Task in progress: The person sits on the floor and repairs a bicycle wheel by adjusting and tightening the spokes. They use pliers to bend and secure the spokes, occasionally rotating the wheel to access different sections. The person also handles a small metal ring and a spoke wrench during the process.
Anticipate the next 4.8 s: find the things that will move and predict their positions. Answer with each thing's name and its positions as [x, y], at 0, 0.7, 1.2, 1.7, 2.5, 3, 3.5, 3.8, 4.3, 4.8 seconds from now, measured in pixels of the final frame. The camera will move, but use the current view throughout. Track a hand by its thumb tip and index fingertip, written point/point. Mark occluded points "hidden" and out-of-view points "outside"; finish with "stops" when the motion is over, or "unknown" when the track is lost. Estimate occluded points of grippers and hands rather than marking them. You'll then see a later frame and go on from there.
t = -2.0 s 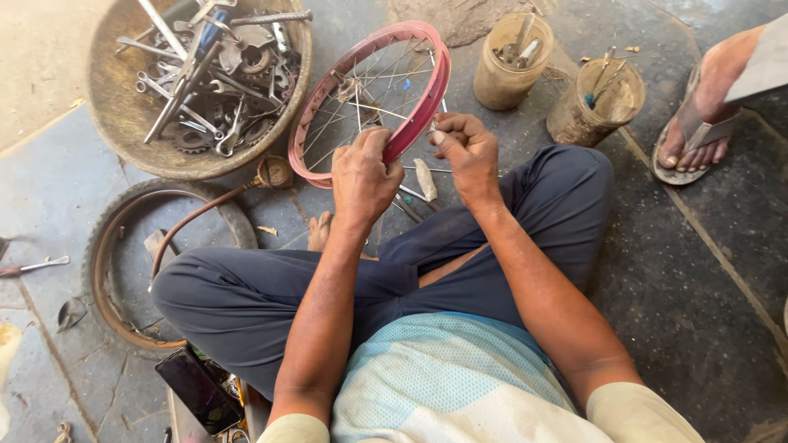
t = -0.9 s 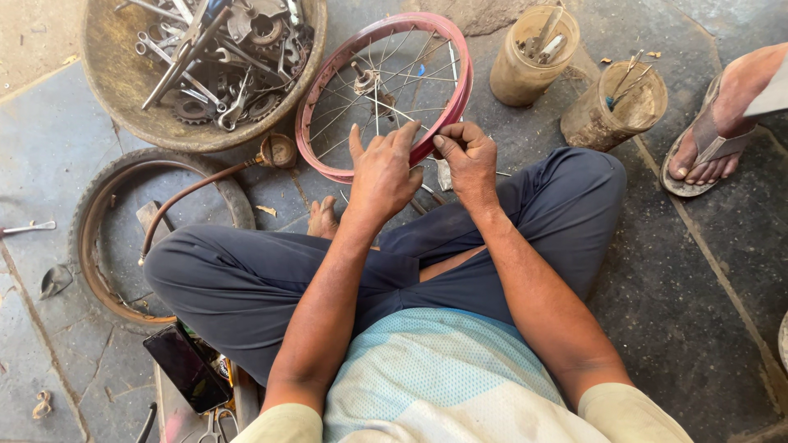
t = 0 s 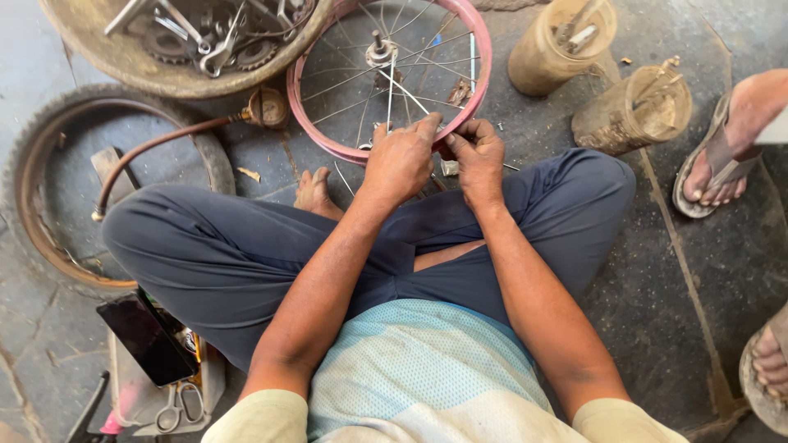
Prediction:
left hand: [422, 150]/[435, 115] [441, 158]/[436, 109] [448, 158]/[436, 105] [451, 162]/[437, 103] [456, 124]/[463, 103] [456, 125]/[465, 102] [453, 108]/[452, 97] [451, 111]/[453, 100] [457, 116]/[457, 101] [456, 118]/[459, 103]
right hand: [448, 133]/[452, 130] [466, 134]/[470, 133] [469, 132]/[474, 130] [471, 135]/[476, 128] [468, 134]/[472, 128] [461, 124]/[465, 123] [457, 129]/[467, 108] [455, 129]/[463, 109] [464, 133]/[463, 111] [467, 135]/[465, 112]

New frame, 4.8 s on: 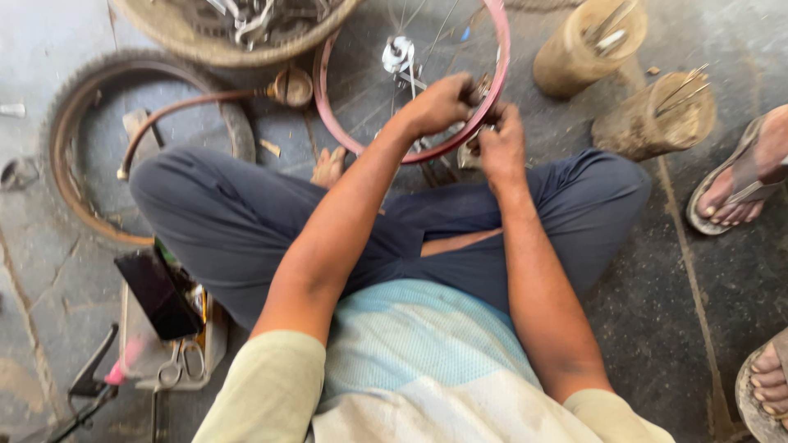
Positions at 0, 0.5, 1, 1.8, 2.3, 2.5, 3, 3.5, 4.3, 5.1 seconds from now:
left hand: [476, 113]/[480, 98] [473, 105]/[473, 96] [463, 108]/[467, 100] [472, 113]/[478, 98] [475, 108]/[481, 95] [476, 104]/[481, 88] [471, 106]/[472, 95] [465, 112]/[469, 102] [459, 115]/[465, 108] [459, 113]/[461, 109]
right hand: [485, 131]/[485, 108] [486, 130]/[483, 109] [485, 130]/[483, 112] [487, 129]/[483, 113] [484, 122]/[481, 106] [485, 119]/[481, 103] [482, 118]/[473, 106] [480, 123]/[472, 112] [478, 126]/[469, 117] [475, 125]/[468, 119]

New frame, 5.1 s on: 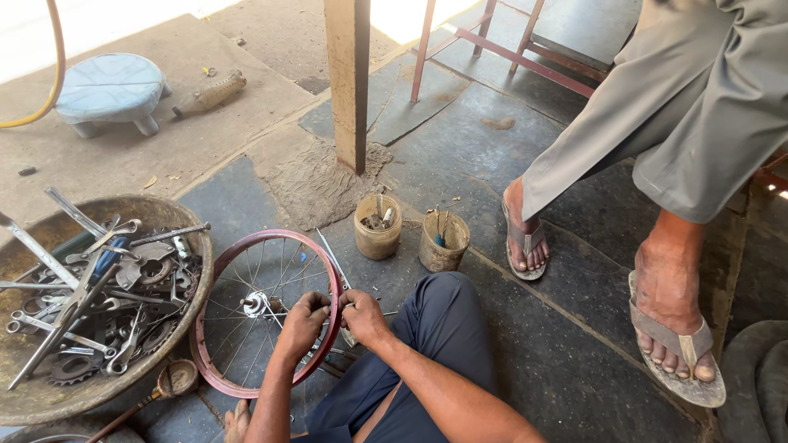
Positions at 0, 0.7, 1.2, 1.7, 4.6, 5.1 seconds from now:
pink-rimmed bicycle wheel: [266, 313] [271, 304] [276, 298] [285, 295] hidden [296, 302]
left hand: [329, 311]/[329, 307] [328, 309]/[325, 297] [251, 326]/[233, 323] [235, 311]/[232, 319] unknown
right hand: [346, 311]/[338, 311] [349, 302]/[343, 298] [326, 402]/[311, 388] [310, 380]/[291, 372] [340, 339]/[344, 333] [343, 336]/[344, 325]

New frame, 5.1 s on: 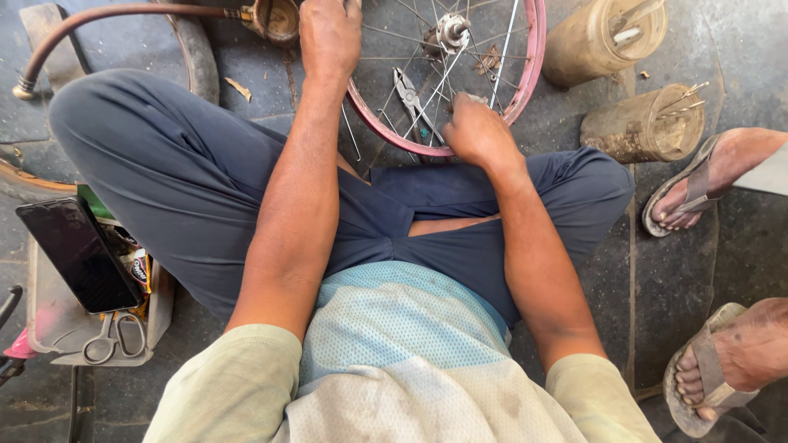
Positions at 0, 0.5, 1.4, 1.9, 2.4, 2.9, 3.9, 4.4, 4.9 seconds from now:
pink-rimmed bicycle wheel: [441, 44] [440, 40] [439, 42] [440, 44] [442, 44] [442, 46] [442, 29] stops
right hand: [451, 123]/[458, 113] [466, 120]/[470, 114] [432, 136]/[440, 129] [447, 134]/[449, 123] [448, 140]/[443, 123] [428, 136]/[438, 126] [450, 127]/[459, 117] [452, 122]/[449, 105] [440, 128]/[450, 112]

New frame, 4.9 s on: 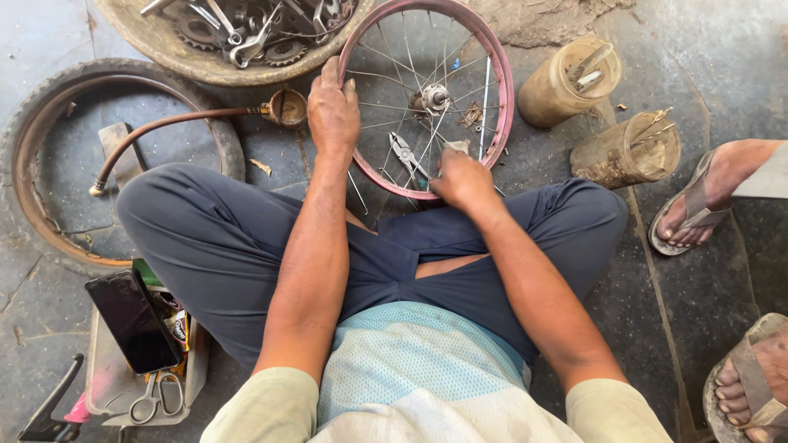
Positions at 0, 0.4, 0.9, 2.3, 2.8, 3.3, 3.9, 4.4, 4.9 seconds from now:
pink-rimmed bicycle wheel: [425, 98] [424, 101] [424, 102] [423, 104] [422, 105] [417, 107] [437, 85] [332, 61] [359, 64]
ring-shaped metal spoke wrench: [445, 175] [442, 179] [446, 178] [523, 140] stops
thin steel spoke: [500, 187] [500, 187] [500, 187] [500, 187] [500, 187] [500, 187] [500, 187] [499, 186] [493, 168]
left hand: [349, 83]/[332, 56] [349, 84]/[331, 57] [351, 83]/[330, 55] [423, 134]/[409, 88] [427, 167]/[404, 96] [435, 147]/[403, 127] [423, 96]/[403, 104] [342, 74]/[330, 81] [364, 88]/[366, 97]
right hand: [438, 179]/[445, 165] [442, 179]/[438, 165] [448, 179]/[450, 166] [540, 132]/[535, 133] [515, 133]/[518, 140] [528, 127]/[527, 132] [489, 137]/[497, 136] [442, 145]/[443, 141] [465, 118]/[470, 117]

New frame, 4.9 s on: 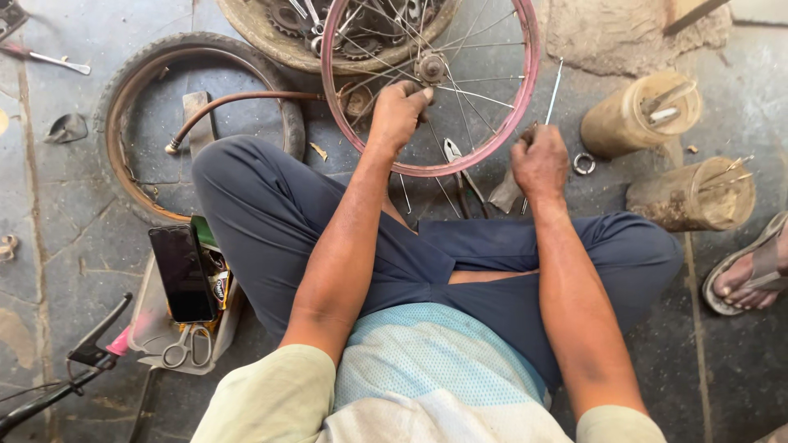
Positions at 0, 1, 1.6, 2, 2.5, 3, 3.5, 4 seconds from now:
pink-rimmed bicycle wheel: [430, 69] [432, 76] [440, 84] [445, 89] stops
thin steel spoke: [543, 189] [538, 132] [525, 121] [509, 108] [472, 108] [480, 111] [481, 112] [511, 98]
left hand: [430, 92]/[430, 101] [439, 108]/[443, 103] [453, 117]/[449, 115] [472, 140]/[472, 133] [414, 66]/[417, 67] [433, 82]/[437, 83] [440, 108]/[440, 105] [465, 135]/[466, 127]
right hand: [524, 136]/[530, 136] [442, 183]/[434, 178] [437, 185]/[430, 183] [429, 198]/[423, 193] [494, 142]/[491, 132] [447, 171]/[450, 161] [437, 175]/[443, 173] [460, 159]/[458, 150]

